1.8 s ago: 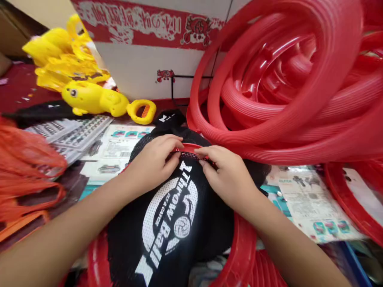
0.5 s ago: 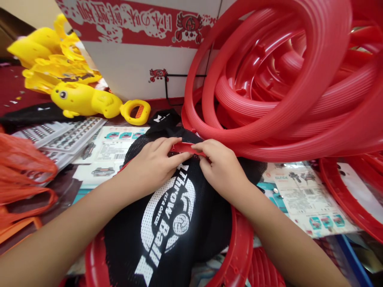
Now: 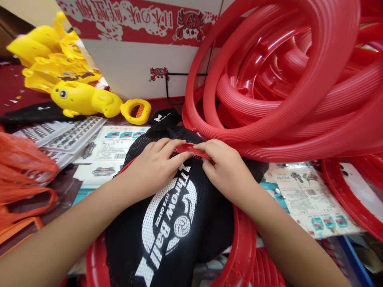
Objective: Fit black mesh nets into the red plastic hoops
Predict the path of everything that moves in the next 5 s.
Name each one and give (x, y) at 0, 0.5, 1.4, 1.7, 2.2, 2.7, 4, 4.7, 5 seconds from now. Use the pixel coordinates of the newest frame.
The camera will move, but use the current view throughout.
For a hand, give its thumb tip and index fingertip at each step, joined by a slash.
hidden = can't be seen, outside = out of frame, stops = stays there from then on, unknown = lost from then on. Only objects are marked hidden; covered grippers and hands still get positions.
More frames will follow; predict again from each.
black Throw Ball mesh net: (170, 218) (170, 218) (170, 219) (170, 219) (170, 217) (159, 215) (172, 222) stops
red plastic hoop with pegs: (171, 234) (172, 234) (172, 233) (172, 234) (172, 233) (161, 223) (171, 232) stops
left hand: (175, 162)/(191, 153) (176, 162)/(190, 155) (175, 163)/(189, 154) (176, 163)/(190, 154) (176, 162)/(190, 153) (155, 153)/(160, 135) (176, 149)/(170, 156) (175, 151)/(170, 156) (179, 160)/(190, 154)
right hand: (209, 158)/(192, 149) (207, 159)/(200, 147) (214, 159)/(204, 152) (217, 158)/(206, 153) (214, 155)/(204, 149) (198, 183)/(216, 191) (193, 164)/(185, 161) (197, 161)/(187, 157) (200, 156)/(195, 156)

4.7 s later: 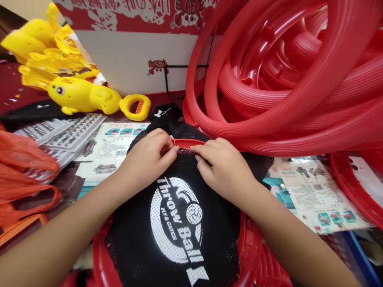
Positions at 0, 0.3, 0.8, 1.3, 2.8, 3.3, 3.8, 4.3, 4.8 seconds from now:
black Throw Ball mesh net: (177, 218) (177, 218) (178, 217) (178, 218) (182, 218) (182, 219) (184, 216) stops
left hand: (177, 147)/(171, 153) (181, 156)/(192, 150) (180, 157)/(193, 151) (179, 159)/(195, 151) (173, 145)/(171, 150) (175, 147)/(173, 149) (182, 156)/(190, 151) (179, 156)/(191, 149) (180, 160)/(192, 149)
right hand: (199, 156)/(189, 153) (203, 152)/(197, 151) (205, 149)/(198, 145) (205, 149)/(199, 145) (196, 160)/(183, 153) (199, 156)/(190, 148) (205, 146)/(197, 134) (205, 144)/(197, 132) (209, 144)/(202, 134)

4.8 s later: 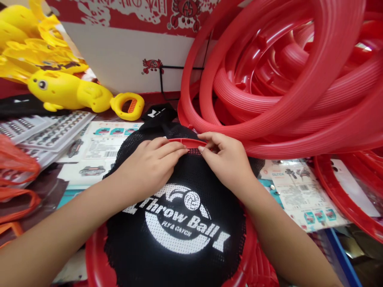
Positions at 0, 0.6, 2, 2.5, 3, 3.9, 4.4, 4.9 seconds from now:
black Throw Ball mesh net: (178, 218) (178, 220) (168, 226) (170, 220) (172, 219) (172, 221) (171, 220) (166, 222)
red plastic hoop with pegs: (172, 228) (173, 230) (164, 230) (166, 227) (167, 227) (167, 229) (166, 229) (160, 226)
left hand: (174, 161)/(186, 150) (175, 161)/(186, 152) (171, 157)/(173, 155) (169, 148)/(165, 152) (169, 145)/(164, 150) (170, 148)/(166, 153) (171, 148)/(168, 153) (165, 153)/(165, 136)
right hand: (203, 146)/(196, 135) (204, 148)/(201, 139) (190, 166)/(193, 169) (192, 154)/(195, 159) (196, 149)/(198, 155) (196, 149)/(195, 154) (195, 146)/(197, 152) (205, 148)/(204, 155)

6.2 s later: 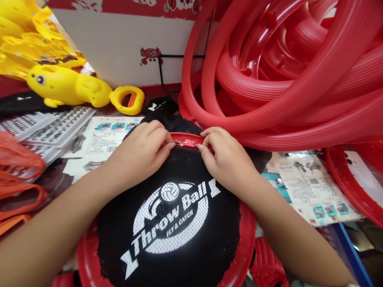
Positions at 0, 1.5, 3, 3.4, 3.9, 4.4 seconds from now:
black Throw Ball mesh net: (171, 217) (174, 222) (175, 222) (177, 217) (174, 216) (176, 202)
red plastic hoop with pegs: (168, 223) (171, 228) (172, 228) (175, 223) (171, 217) (174, 202)
red ribbed plastic hoop: (276, 40) (276, 40) (276, 40) (276, 40) (276, 40) (275, 52)
left hand: (171, 143)/(168, 146) (176, 144)/(172, 148) (178, 149)/(175, 150) (174, 145)/(176, 139) (165, 143)/(155, 135) (154, 153)/(147, 151)
right hand: (203, 144)/(204, 150) (194, 148)/(195, 154) (202, 151)/(197, 155) (202, 151)/(198, 149) (212, 144)/(205, 140) (238, 127)/(233, 129)

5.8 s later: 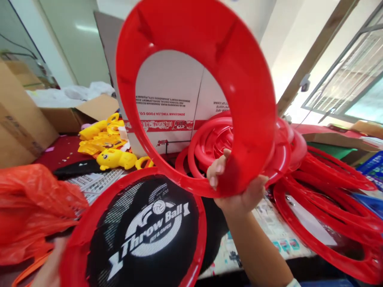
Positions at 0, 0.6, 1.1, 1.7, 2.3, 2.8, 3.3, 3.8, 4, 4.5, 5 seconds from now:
black Throw Ball mesh net: hidden (140, 125) (153, 128) (155, 126) hidden hidden hidden (147, 127) (147, 130) (144, 132) (145, 133)
red plastic hoop with pegs: hidden (124, 121) (142, 126) (148, 117) (145, 116) (137, 113) (135, 114) (137, 120) (138, 123) stops
red ribbed plastic hoop: (194, 94) (163, 118) (163, 125) (163, 118) (160, 114) (154, 114) (153, 115) (152, 120) (152, 124) stops
right hand: (261, 172)/(225, 154) (162, 165)/(166, 134) (156, 160)/(158, 138) (156, 169)/(159, 140) (153, 177)/(156, 141) (152, 179)/(151, 142) (152, 178)/(150, 142) (150, 172)/(145, 144) (148, 170)/(144, 144) (149, 170)/(147, 141) (147, 170)/(146, 144)

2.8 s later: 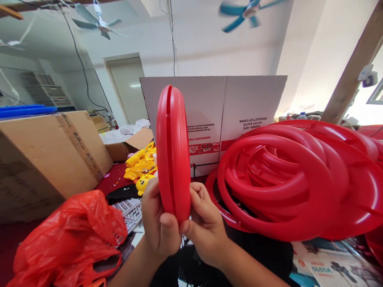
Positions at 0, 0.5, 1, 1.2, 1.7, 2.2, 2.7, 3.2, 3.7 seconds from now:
black Throw Ball mesh net: hidden hidden (174, 165) (174, 167) (172, 169) (172, 169) (177, 170) (182, 171) (187, 171)
red plastic hoop with pegs: (165, 153) (164, 155) (165, 159) (166, 161) (164, 164) (164, 162) (163, 163) (165, 163) (170, 178)
red ribbed plastic hoop: (180, 155) (180, 156) (179, 159) (179, 161) (177, 163) (178, 162) (177, 162) (177, 161) (182, 179)
left hand: (170, 218)/(177, 180) (172, 209)/(172, 178) (177, 200)/(168, 174) (178, 197)/(167, 171) (174, 192)/(166, 169) (175, 196)/(163, 170) (179, 201)/(166, 171) (177, 199)/(165, 172) (184, 192)/(174, 170)
right hand: (180, 228)/(178, 180) (180, 227)/(177, 180) (178, 218)/(172, 181) (176, 215)/(172, 181) (177, 214)/(174, 178) (175, 215)/(173, 182) (174, 221)/(176, 178) (172, 221)/(173, 180) (180, 213)/(168, 194)

